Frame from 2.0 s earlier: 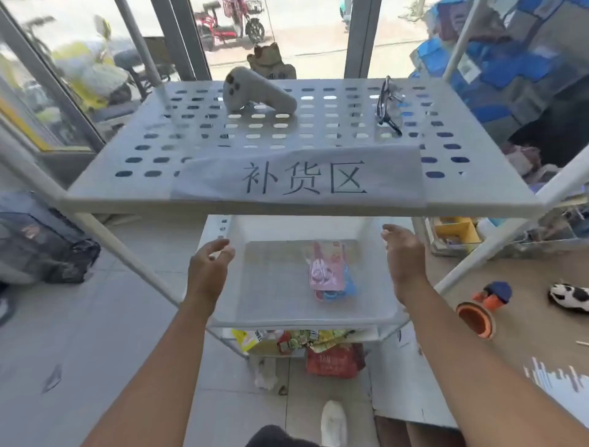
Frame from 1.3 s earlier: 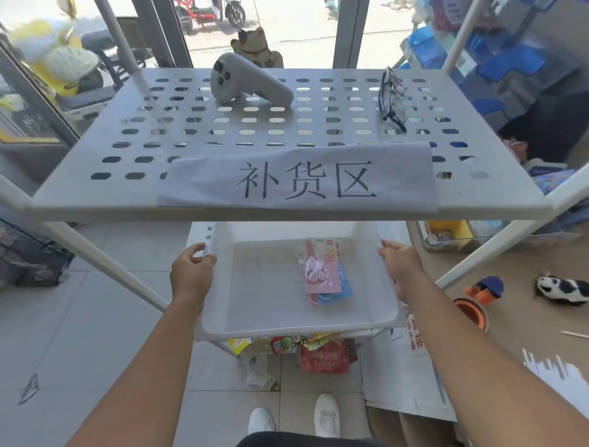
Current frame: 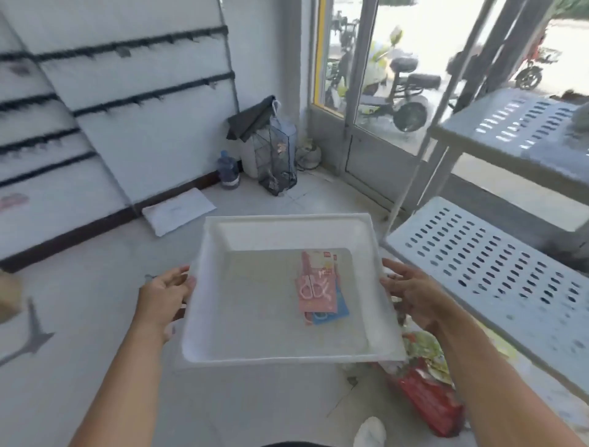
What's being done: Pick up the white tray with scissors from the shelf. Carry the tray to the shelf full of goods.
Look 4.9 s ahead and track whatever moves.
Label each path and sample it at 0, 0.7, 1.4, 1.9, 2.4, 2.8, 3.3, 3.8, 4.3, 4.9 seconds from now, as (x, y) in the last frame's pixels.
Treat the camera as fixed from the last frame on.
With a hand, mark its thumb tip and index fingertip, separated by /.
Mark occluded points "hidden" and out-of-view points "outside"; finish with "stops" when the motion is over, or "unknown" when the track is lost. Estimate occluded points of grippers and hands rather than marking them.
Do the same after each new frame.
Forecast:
white plastic tray: (289, 289) (19, 328) outside outside outside outside outside outside outside outside
left hand: (195, 278)/(193, 265) outside outside outside outside outside outside outside outside outside
right hand: (379, 279)/(374, 261) (117, 253)/(102, 246) outside outside outside outside outside outside outside outside

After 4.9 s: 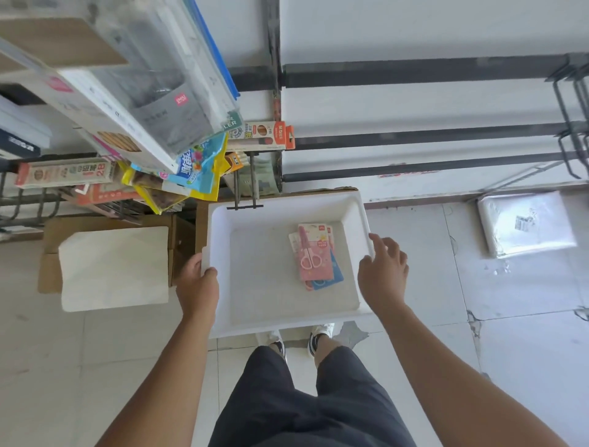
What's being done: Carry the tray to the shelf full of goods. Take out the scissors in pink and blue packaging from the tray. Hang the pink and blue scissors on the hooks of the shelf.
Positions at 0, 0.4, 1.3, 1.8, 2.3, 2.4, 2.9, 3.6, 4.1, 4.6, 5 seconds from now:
pink scissors pack: (315, 253) (315, 253) (279, 254) (268, 247) (281, 256) (286, 248) (402, 149) hidden hidden hidden hidden
blue scissors pack: (332, 275) (332, 275) (313, 252) (324, 247) (359, 231) (371, 219) outside hidden hidden hidden hidden
left hand: (212, 270)/(208, 253) (270, 250)/(265, 237) (282, 261)/(278, 253) (267, 256)/(261, 245) (286, 271)/(281, 259) (299, 270)/(291, 255) (565, 225)/(561, 178) unknown
right hand: (370, 258)/(371, 235) (340, 264)/(335, 252) (304, 265)/(333, 239) (320, 266)/(335, 245) (382, 258)/(372, 243) (411, 249)/(401, 235) outside unknown

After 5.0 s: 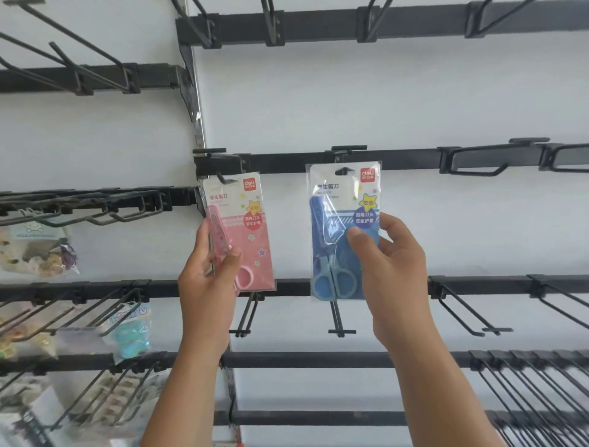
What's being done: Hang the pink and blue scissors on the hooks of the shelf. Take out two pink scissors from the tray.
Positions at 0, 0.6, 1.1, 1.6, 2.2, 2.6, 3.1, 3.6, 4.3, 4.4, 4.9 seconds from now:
pink scissors pack: (239, 233) (237, 233) (248, 223) stops
blue scissors pack: (344, 231) (343, 232) (342, 230) (342, 237) (355, 225) stops
left hand: (238, 249)/(210, 212) (233, 249)/(207, 211) (228, 258)/(202, 227) (224, 279)/(215, 255) (247, 353)/(232, 315) (250, 444)/(232, 412) outside outside outside outside outside
right hand: (354, 228)/(353, 220) (353, 231)/(350, 235) (353, 211)/(340, 221) (355, 222)/(347, 245) (365, 317)/(390, 266) (314, 433)/(319, 387) outside outside outside outside outside

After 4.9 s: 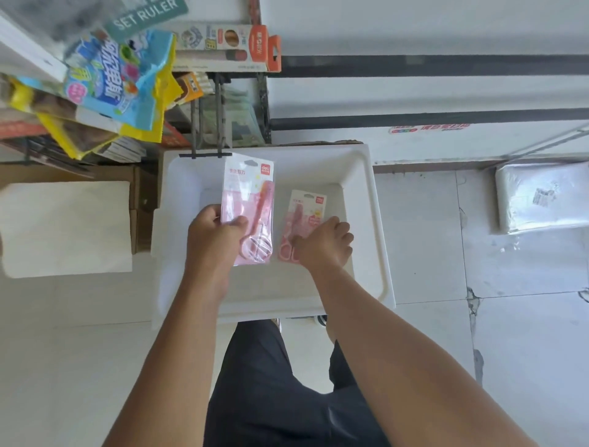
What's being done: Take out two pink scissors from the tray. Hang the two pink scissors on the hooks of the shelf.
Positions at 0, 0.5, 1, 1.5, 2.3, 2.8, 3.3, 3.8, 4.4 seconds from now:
pink scissors pack: (248, 210) (237, 220) (234, 200) hidden hidden hidden hidden hidden hidden
pink scissors pack: (303, 227) (302, 225) (315, 194) hidden hidden hidden hidden hidden hidden
left hand: (243, 220)/(242, 211) (233, 229)/(232, 220) (217, 221)/(221, 199) unknown
right hand: (296, 237)/(327, 227) (295, 213)/(317, 220) (315, 200)/(312, 194) unknown

